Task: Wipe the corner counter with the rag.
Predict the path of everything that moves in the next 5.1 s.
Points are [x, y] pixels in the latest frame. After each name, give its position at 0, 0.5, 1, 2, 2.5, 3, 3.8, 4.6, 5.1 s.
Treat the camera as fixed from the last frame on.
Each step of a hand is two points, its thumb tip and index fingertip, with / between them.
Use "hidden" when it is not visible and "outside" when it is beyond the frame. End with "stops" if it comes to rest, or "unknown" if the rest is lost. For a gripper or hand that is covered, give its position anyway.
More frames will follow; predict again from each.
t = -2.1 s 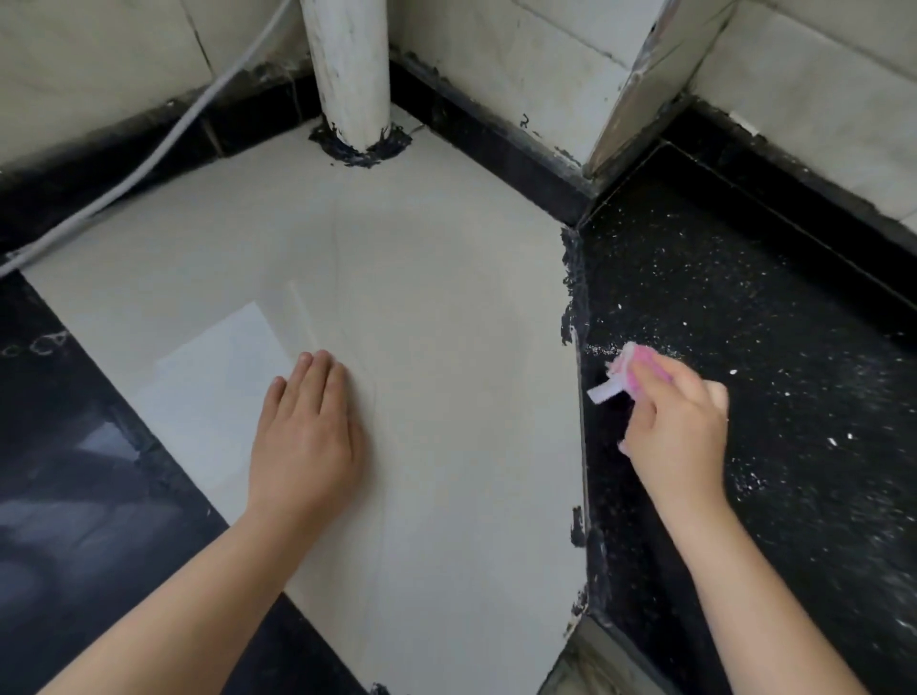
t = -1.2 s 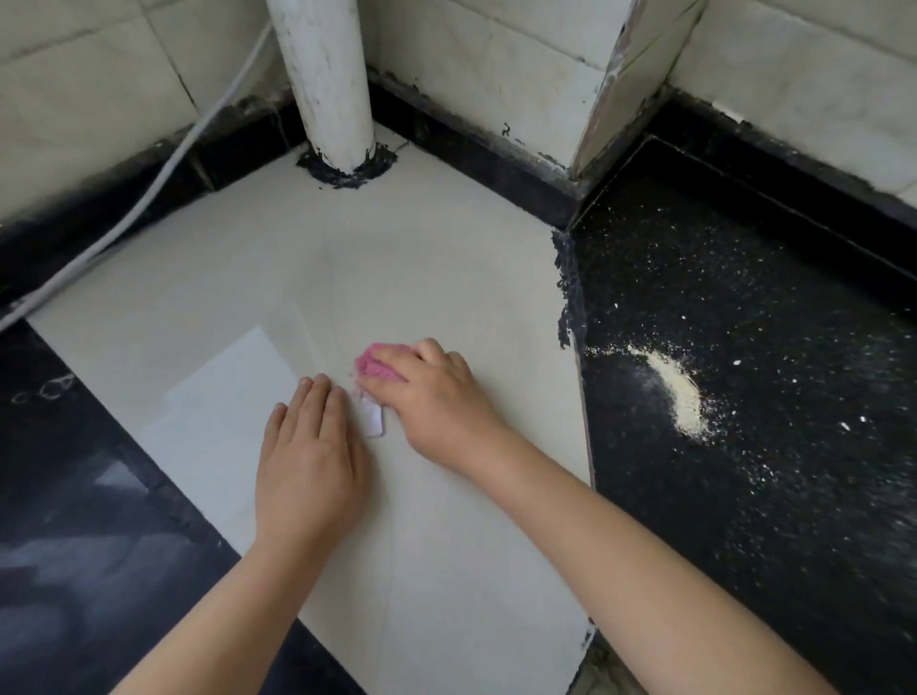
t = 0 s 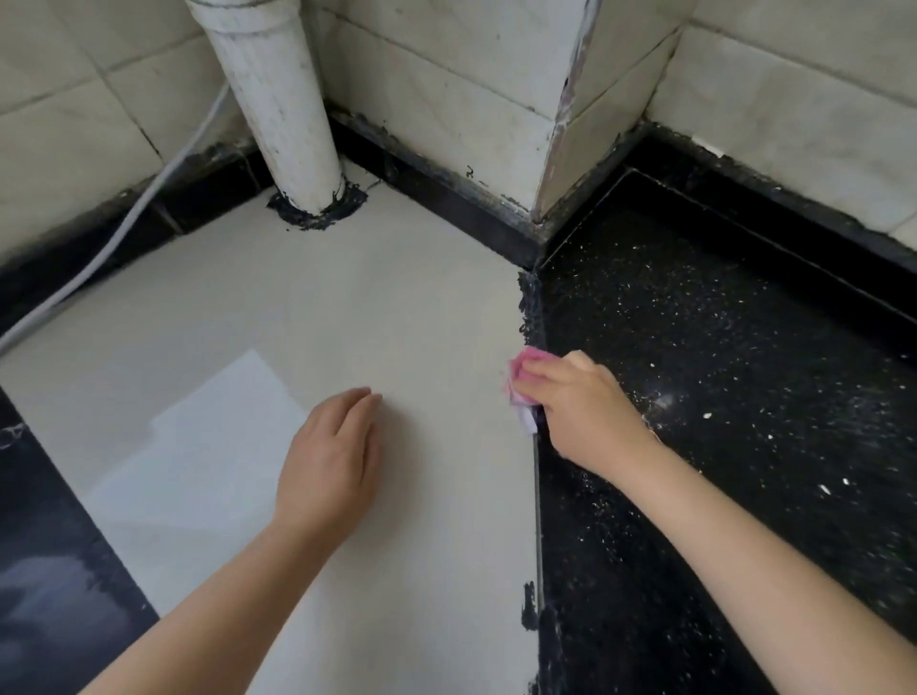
pink rag with white tag: [527, 373] [521, 334] [534, 293] [577, 293] [610, 309] [596, 320] [629, 222] [561, 261] [541, 289]
left hand: [371, 422]/[369, 406] [438, 370]/[424, 353] [438, 373]/[424, 359] [437, 372]/[419, 353] [436, 371]/[419, 353] [437, 371]/[418, 353] [462, 324]/[438, 322] [473, 310]/[445, 302] [474, 310]/[446, 301]
right hand: [557, 402]/[512, 397] [555, 365]/[508, 348] [554, 302]/[515, 282] [593, 292]/[573, 298] [625, 307]/[584, 300] [589, 299]/[586, 285] [632, 214]/[616, 215] [565, 282]/[547, 276] [557, 307]/[525, 288]

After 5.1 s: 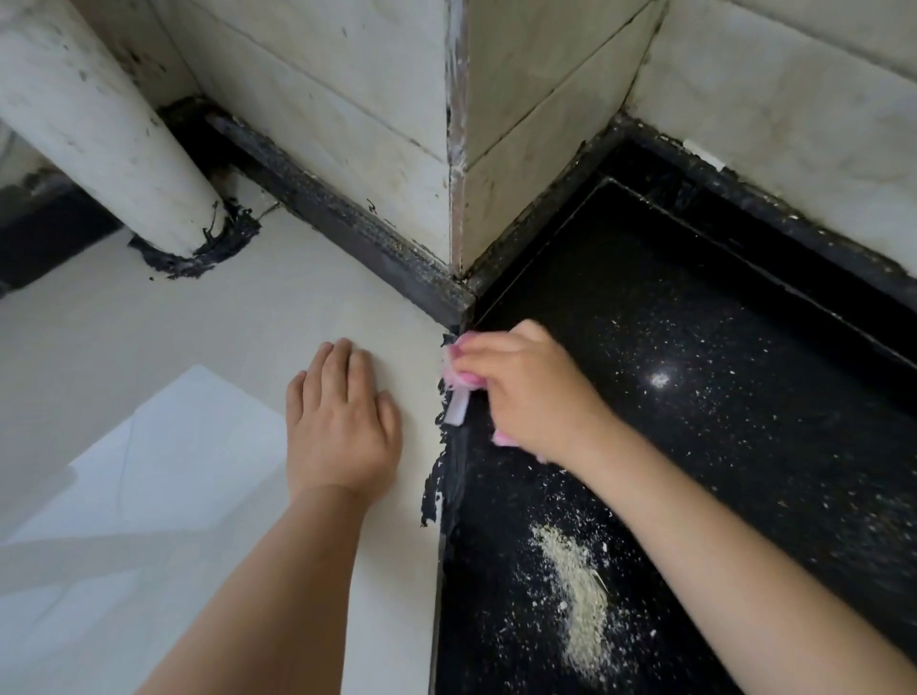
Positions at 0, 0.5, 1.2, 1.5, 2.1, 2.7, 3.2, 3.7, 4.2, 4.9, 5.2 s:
pink rag with white tag: [464, 365] [471, 380] [548, 327] [601, 316] [568, 410] [568, 318] [668, 293] [614, 210] [640, 250] [637, 294] [559, 474]
right hand: [484, 392]/[445, 363] [501, 438]/[442, 394] [566, 384]/[525, 327] [623, 335]/[570, 285] [601, 478]/[542, 405] [601, 362]/[550, 320] [675, 285]/[634, 286] [639, 235]/[612, 205] [643, 243]/[604, 219] [653, 277]/[602, 276] [599, 498]/[534, 476]

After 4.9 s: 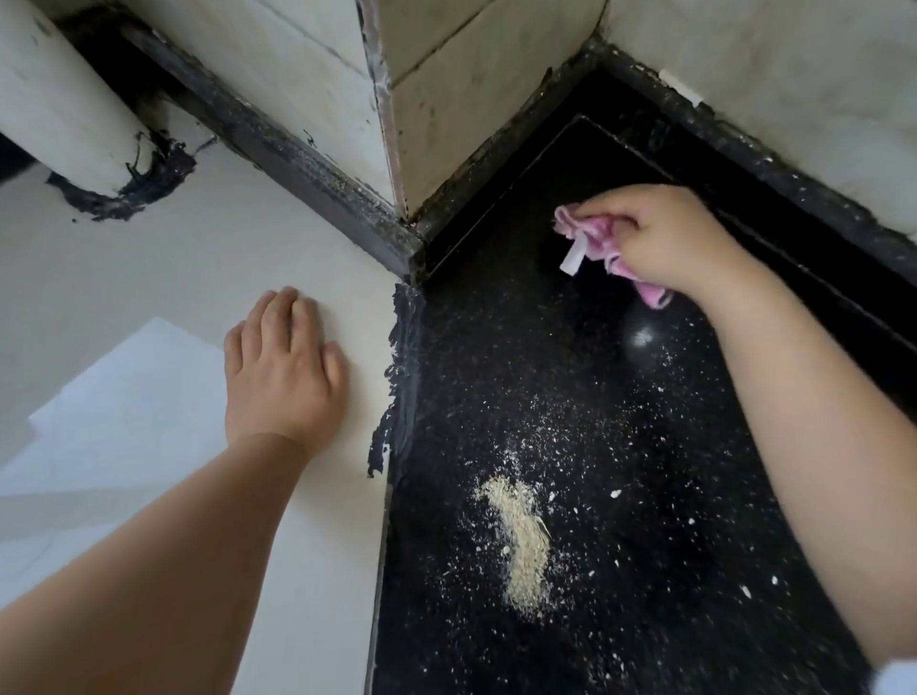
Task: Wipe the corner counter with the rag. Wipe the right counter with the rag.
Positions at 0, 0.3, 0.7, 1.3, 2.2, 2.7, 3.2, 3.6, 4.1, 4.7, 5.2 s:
pink rag with white tag: [599, 241] [509, 426] [518, 417] [631, 434] [548, 610] [662, 562] outside outside outside outside outside
left hand: [326, 342]/[301, 308] [328, 344]/[302, 307] [321, 334]/[303, 299] [310, 532]/[315, 467] [327, 558]/[336, 476] [325, 550]/[337, 473] [329, 549]/[333, 471] [322, 550]/[332, 471] outside/[420, 646] outside/[562, 669] outside/[552, 654]
right hand: [615, 222]/[563, 221] [548, 449]/[482, 428] [545, 429]/[493, 398] [617, 480]/[618, 414] [510, 690]/[519, 608] [645, 614]/[649, 541] outside outside outside outside outside

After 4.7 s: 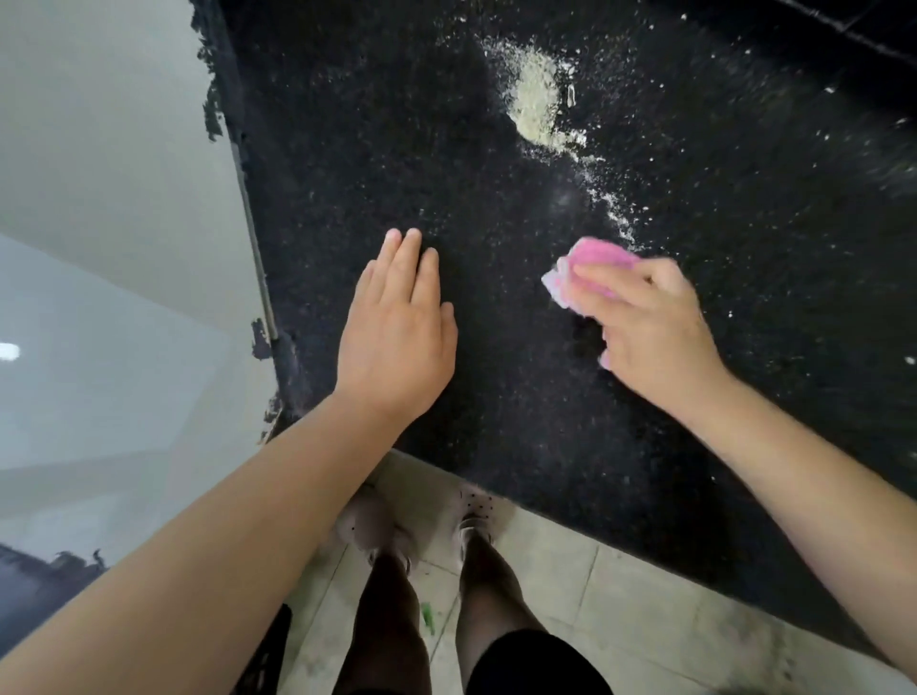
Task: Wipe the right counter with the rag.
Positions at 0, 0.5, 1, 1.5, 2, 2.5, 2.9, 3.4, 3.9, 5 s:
pink rag with white tag: [592, 272] [581, 385] [565, 267] [410, 190] [272, 61] [280, 14] [451, 17] [457, 1] outside outside
left hand: [443, 288]/[421, 232] [444, 293]/[419, 241] [451, 297]/[416, 266] [312, 204]/[312, 215] [159, 85]/[168, 82] [174, 50]/[180, 67] [177, 53]/[173, 58] outside outside outside
right hand: [600, 349]/[560, 269] [626, 424]/[563, 407] [598, 323]/[554, 285] [431, 230]/[388, 205] [290, 154]/[247, 58] [283, 122]/[258, 13] [461, 66]/outside [487, 46]/[451, 17] outside outside

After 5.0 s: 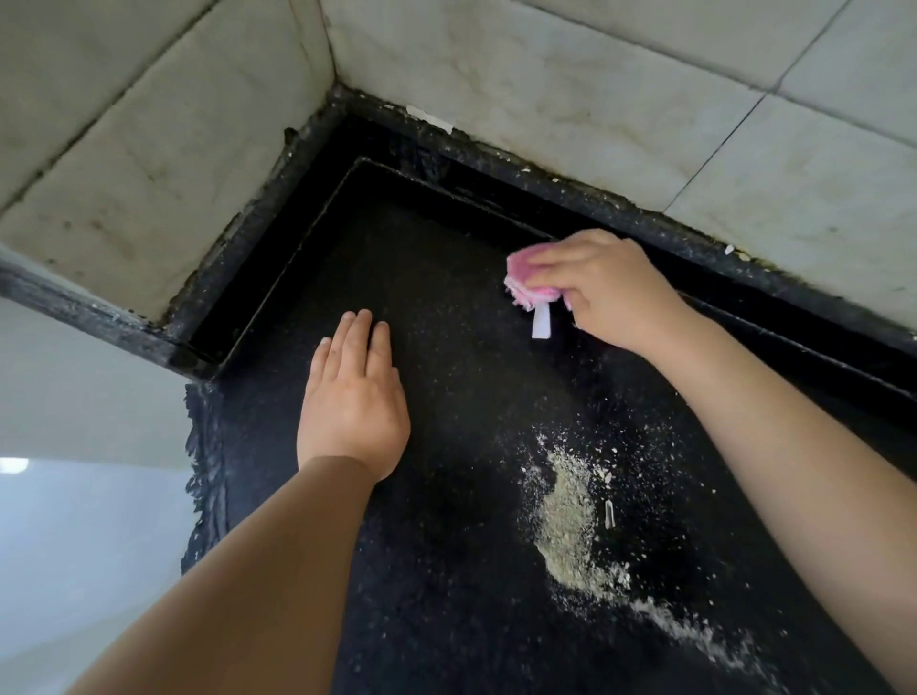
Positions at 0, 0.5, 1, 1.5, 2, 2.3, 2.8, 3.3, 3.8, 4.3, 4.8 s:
pink rag with white tag: [534, 275] [605, 313] [654, 312] [621, 300] [714, 345] [631, 423] [681, 423] [638, 431] [402, 390] [629, 489] [706, 528]
left hand: [388, 354]/[373, 302] [385, 358]/[371, 308] [388, 358]/[372, 311] [387, 361]/[372, 315] [387, 358]/[371, 311] [385, 361]/[370, 314] [384, 359]/[369, 312] [394, 356]/[372, 308] [301, 431]/[305, 379] [381, 470]/[378, 413] [373, 475]/[372, 423]
right hand: [567, 283]/[524, 291] [631, 326]/[592, 302] [676, 334]/[644, 295] [639, 325]/[600, 284] [738, 382]/[705, 336] [649, 466]/[617, 412] [686, 469]/[664, 414] [648, 475]/[627, 412] [377, 435]/[389, 364] [620, 515]/[622, 454] [656, 589]/[661, 512]

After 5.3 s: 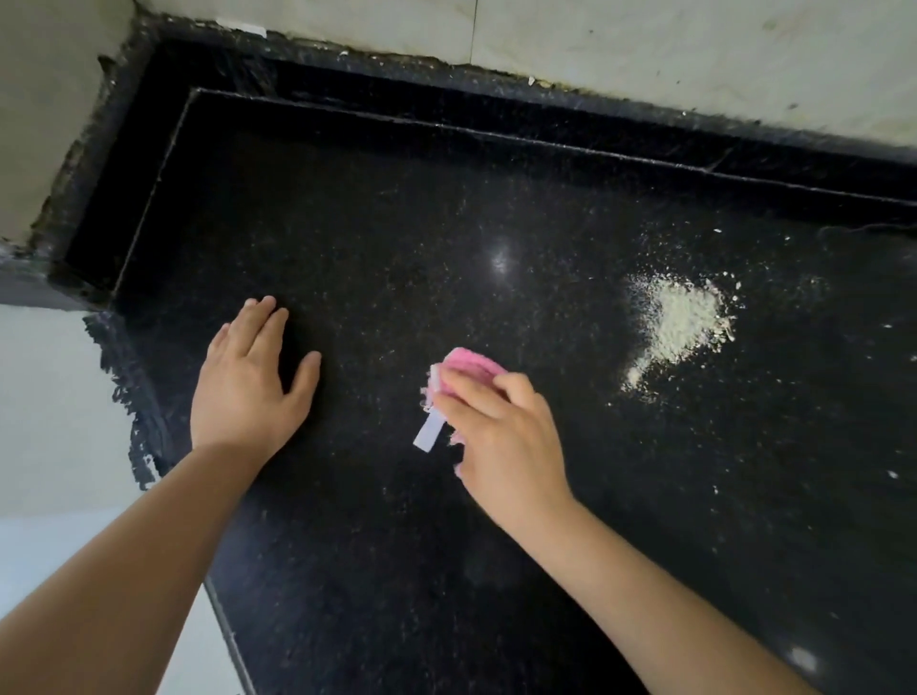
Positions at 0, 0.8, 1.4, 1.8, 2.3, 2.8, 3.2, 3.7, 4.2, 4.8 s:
pink rag with white tag: [463, 380] [662, 347] [594, 403] [429, 422] [287, 463] [404, 473] [487, 342] [455, 312] [243, 334] [307, 281]
left hand: [309, 349]/[278, 305] [492, 442]/[463, 410] [427, 435]/[398, 377] [220, 454]/[189, 412] [175, 469]/[152, 431] [221, 481]/[224, 446] [213, 473]/[210, 439] [207, 463]/[211, 439] [202, 460]/[201, 434] [201, 476]/[200, 435]
right hand: [461, 453]/[431, 403] [677, 380]/[638, 354] [613, 457]/[566, 419] [465, 503]/[414, 452] [310, 539]/[255, 492] [418, 525]/[386, 488] [481, 386]/[469, 339] [455, 369]/[427, 311] [249, 387]/[203, 330] [314, 335]/[284, 267]

